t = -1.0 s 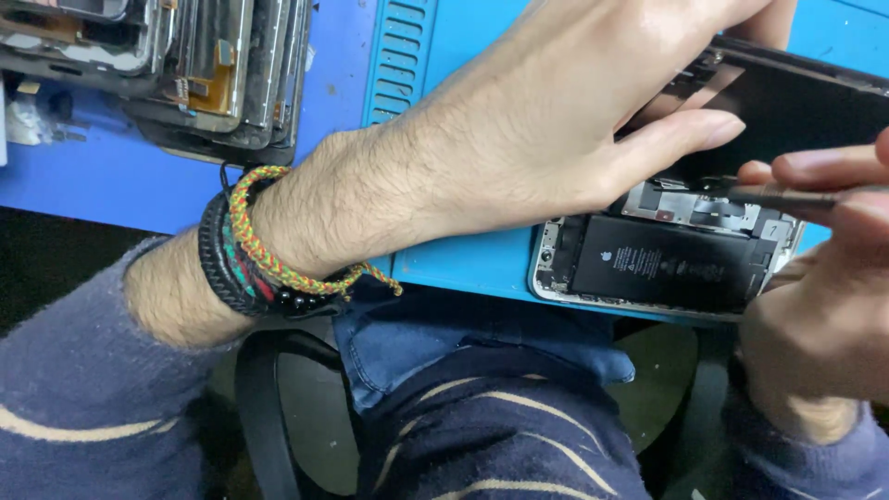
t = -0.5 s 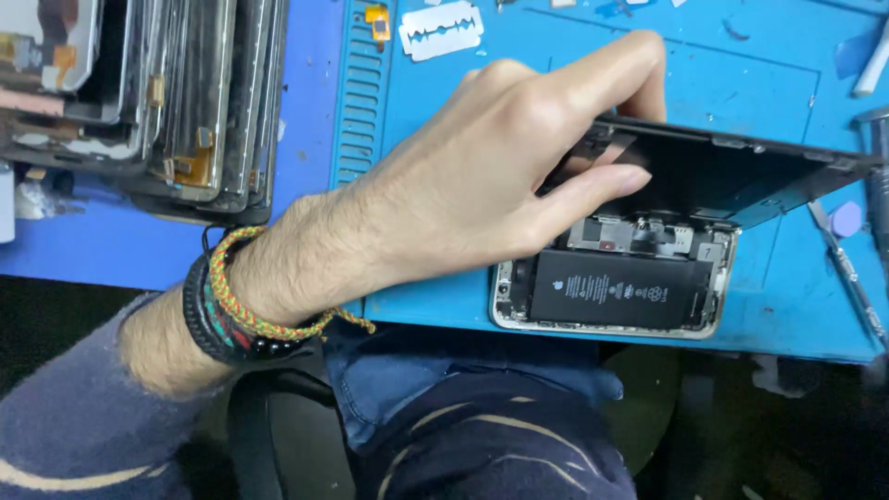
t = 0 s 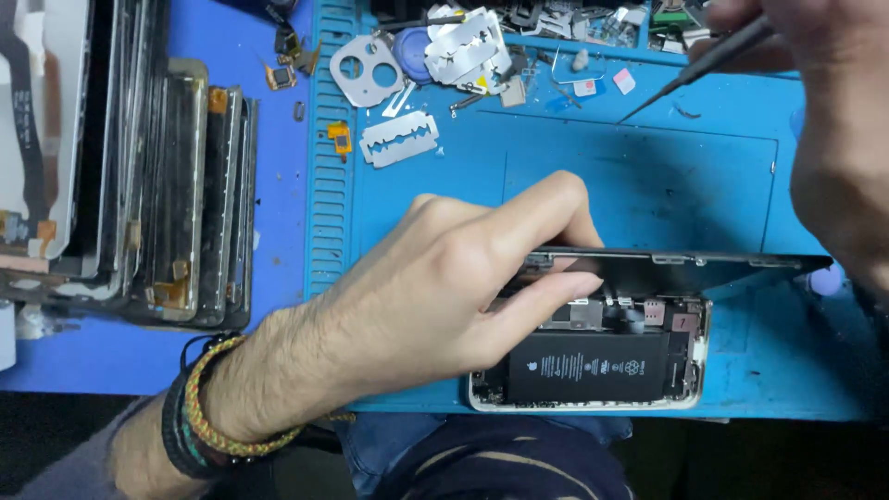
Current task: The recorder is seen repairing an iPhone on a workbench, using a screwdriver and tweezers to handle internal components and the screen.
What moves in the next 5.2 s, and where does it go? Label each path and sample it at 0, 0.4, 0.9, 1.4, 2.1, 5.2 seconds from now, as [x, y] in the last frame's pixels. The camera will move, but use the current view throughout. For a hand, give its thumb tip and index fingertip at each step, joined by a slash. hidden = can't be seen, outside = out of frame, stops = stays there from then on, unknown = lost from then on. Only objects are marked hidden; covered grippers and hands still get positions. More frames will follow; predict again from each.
iPhone screen panel: [674, 271] [683, 265] [689, 268] [689, 270] [678, 272] [653, 283]
screwdriver with pink cap: [722, 53] [695, 45] [676, 54] [674, 56] [733, 110] [823, 318]
left hand: [589, 287]/[572, 247] [589, 292]/[572, 255] [593, 288]/[581, 244] [594, 292]/[582, 253] [589, 289]/[579, 245] [569, 276]/[563, 226]
right hand: outside/[744, 23] outside/[702, 27] [734, 16]/[678, 41] [719, 18]/[668, 29] [614, 157]/[632, 97] [805, 332]/[802, 333]

